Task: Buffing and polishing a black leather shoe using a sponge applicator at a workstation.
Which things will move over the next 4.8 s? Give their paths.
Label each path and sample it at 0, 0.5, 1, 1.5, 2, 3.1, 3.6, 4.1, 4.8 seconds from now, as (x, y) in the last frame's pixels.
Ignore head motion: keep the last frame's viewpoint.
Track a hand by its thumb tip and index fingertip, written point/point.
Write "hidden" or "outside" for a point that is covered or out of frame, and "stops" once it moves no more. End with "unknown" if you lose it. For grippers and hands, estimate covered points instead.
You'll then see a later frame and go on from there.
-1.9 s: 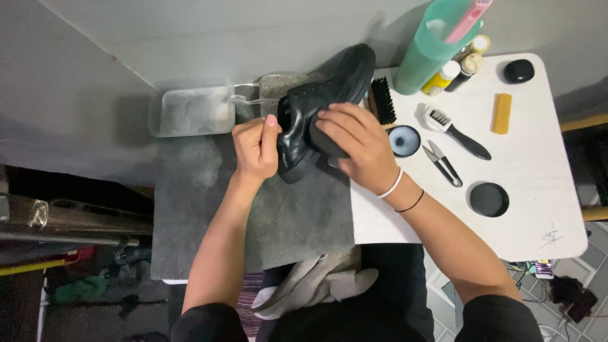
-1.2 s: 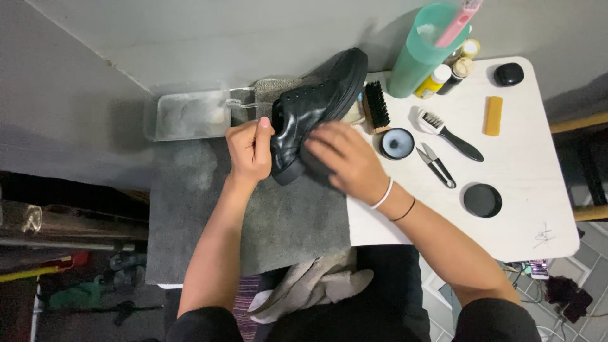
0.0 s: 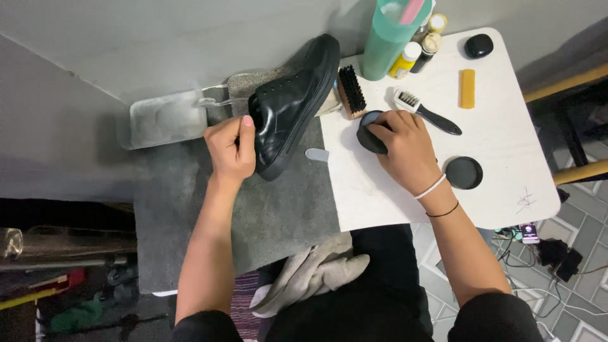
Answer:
round black sponge applicator: (371, 138) (394, 117) (374, 96) (303, 116) (294, 139) (306, 111) (306, 110) (305, 109) (299, 109)
left hand: (244, 113)/(246, 149) (242, 113)/(240, 151) (248, 114)/(244, 150) (251, 115)/(246, 147) (242, 113)/(239, 146) (258, 116)/(248, 151) (261, 116)/(251, 152) (262, 119)/(253, 153) (265, 123)/(257, 152)
right hand: (382, 146)/(373, 131) (387, 123)/(388, 112) (360, 97)/(354, 83) (318, 135)/(295, 96) (303, 150)/(285, 122) (315, 113)/(304, 93) (315, 117)/(298, 91) (309, 112)/(294, 98) (300, 108)/(281, 101)

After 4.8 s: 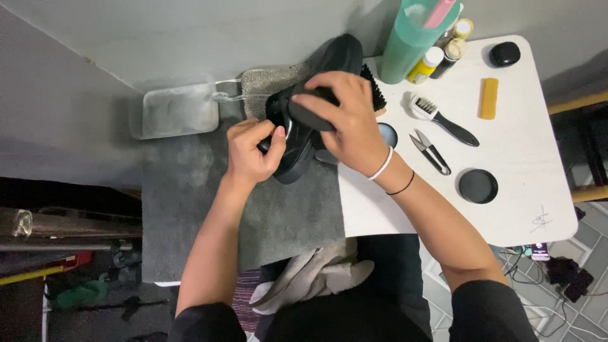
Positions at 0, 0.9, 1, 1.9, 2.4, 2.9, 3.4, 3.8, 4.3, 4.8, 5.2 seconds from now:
round black sponge applicator: (312, 110) (327, 105) (325, 109) (312, 127) (318, 121) (299, 148) (292, 162) (292, 159) (293, 153) (296, 141) (303, 138)
left hand: (276, 122)/(266, 151) (267, 116)/(259, 149) (270, 114)/(260, 149) (258, 110)/(250, 146) (256, 112)/(250, 146) (254, 109)/(247, 144) (251, 109)/(246, 143) (253, 109)/(247, 144) (256, 111)/(250, 144) (259, 112)/(253, 146) (266, 116)/(258, 148)
right hand: (313, 110)/(293, 101) (332, 107)/(314, 93) (332, 124)/(311, 96) (321, 135)/(307, 107) (325, 131)/(318, 106) (309, 162)/(294, 128) (303, 176)/(282, 145) (304, 179)/(285, 142) (306, 171)/(286, 134) (309, 159)/(288, 124) (310, 147)/(295, 124)

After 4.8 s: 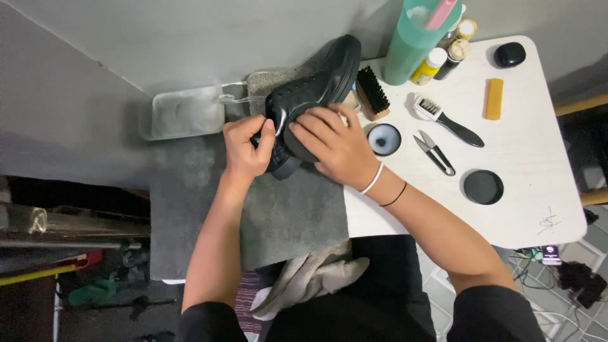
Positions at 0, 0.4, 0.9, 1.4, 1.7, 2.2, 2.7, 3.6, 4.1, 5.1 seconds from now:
black leather shoe: (309, 97) (311, 98) (306, 103) (305, 113) (303, 113) (297, 118) (282, 114) (294, 111) (296, 99) (304, 107)
round black sponge applicator: (299, 143) (306, 140) (322, 115) (326, 122) (322, 125) (324, 124) (322, 124) (319, 140) (430, 126) (388, 151)
left hand: (263, 115)/(257, 148) (270, 118)/(262, 149) (279, 123)/(268, 153) (293, 135)/(278, 155) (293, 133)/(277, 155) (275, 131)/(268, 146) (259, 122)/(252, 144) (269, 122)/(262, 140) (253, 114)/(248, 140) (273, 113)/(261, 140)
right hand: (311, 160)/(291, 127) (313, 148)/(298, 126) (327, 129)/(318, 94) (325, 122)/(310, 107) (325, 127)/(306, 111) (331, 130)/(311, 108) (331, 126)/(309, 110) (328, 151)/(310, 127) (421, 121)/(415, 111) (397, 153)/(384, 142)

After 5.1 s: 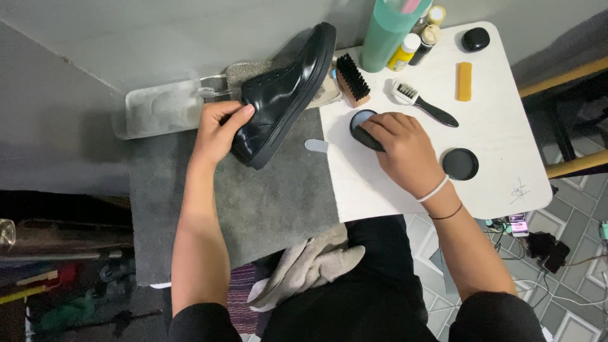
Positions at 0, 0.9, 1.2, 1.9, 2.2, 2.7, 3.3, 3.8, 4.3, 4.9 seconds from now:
black leather shoe: (282, 97) (280, 99) (279, 99) (279, 98) (281, 99) (283, 101) (274, 94) (286, 101) (268, 154) (257, 175)
round black sponge applicator: (368, 136) (370, 132) (382, 120) (374, 116) (361, 94) (332, 71) (342, 57) (355, 54) (359, 128) (299, 150)
left hand: (251, 105)/(241, 133) (248, 104)/(242, 132) (248, 103)/(241, 131) (247, 104)/(235, 134) (250, 106)/(241, 135) (257, 111)/(229, 134) (241, 102)/(214, 121) (256, 105)/(230, 131) (249, 172)/(242, 181) (262, 218)/(254, 218)
right hand: (376, 138)/(363, 128) (367, 142)/(366, 132) (377, 127)/(372, 120) (363, 114)/(361, 110) (353, 92)/(345, 85) (326, 67)/(315, 54) (339, 52)/(326, 38) (354, 54)/(343, 37) (360, 128)/(344, 115) (312, 168)/(286, 140)

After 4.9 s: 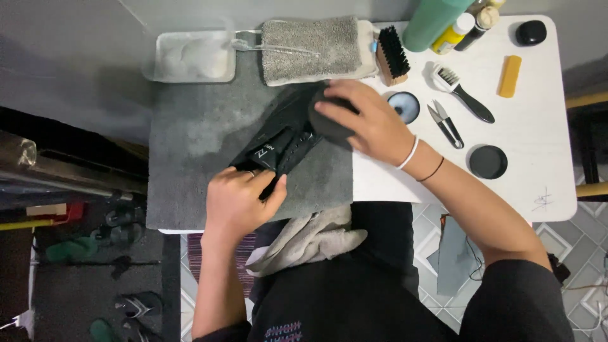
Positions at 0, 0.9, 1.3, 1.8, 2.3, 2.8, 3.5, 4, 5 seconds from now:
round black sponge applicator: (333, 117) (337, 124) (325, 143) (326, 140) (330, 123) (332, 122) (327, 135) (327, 124) (315, 115)
left hand: (281, 182)/(273, 180) (281, 178)/(272, 186) (265, 166)/(250, 192) (262, 157)/(237, 192) (257, 158)/(232, 191) (259, 157)/(233, 191) (281, 170)/(261, 194) (284, 177)/(269, 194) (284, 177)/(272, 187)
right hand: (343, 138)/(319, 106) (332, 131)/(326, 117) (330, 160)/(315, 138) (342, 163)/(313, 132) (341, 144)/(317, 109) (338, 136)/(322, 108) (333, 145)/(318, 123) (329, 137)/(321, 114) (321, 123)/(311, 104)

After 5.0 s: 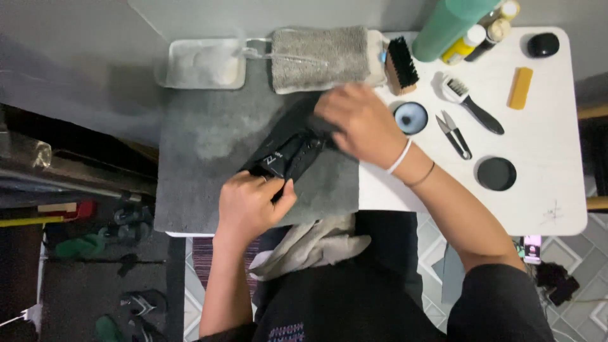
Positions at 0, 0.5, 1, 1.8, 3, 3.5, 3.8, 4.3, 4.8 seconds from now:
round black sponge applicator: (323, 124) (339, 125) (337, 140) (322, 147) (313, 135) (315, 141) (318, 128) (346, 107) (344, 104)
right hand: (329, 132)/(319, 114) (342, 125)/(330, 111) (341, 148)/(334, 129) (334, 161)/(323, 137) (327, 139)/(308, 125) (334, 148)/(314, 133) (338, 133)/(314, 116) (361, 123)/(341, 88) (358, 104)/(339, 83)

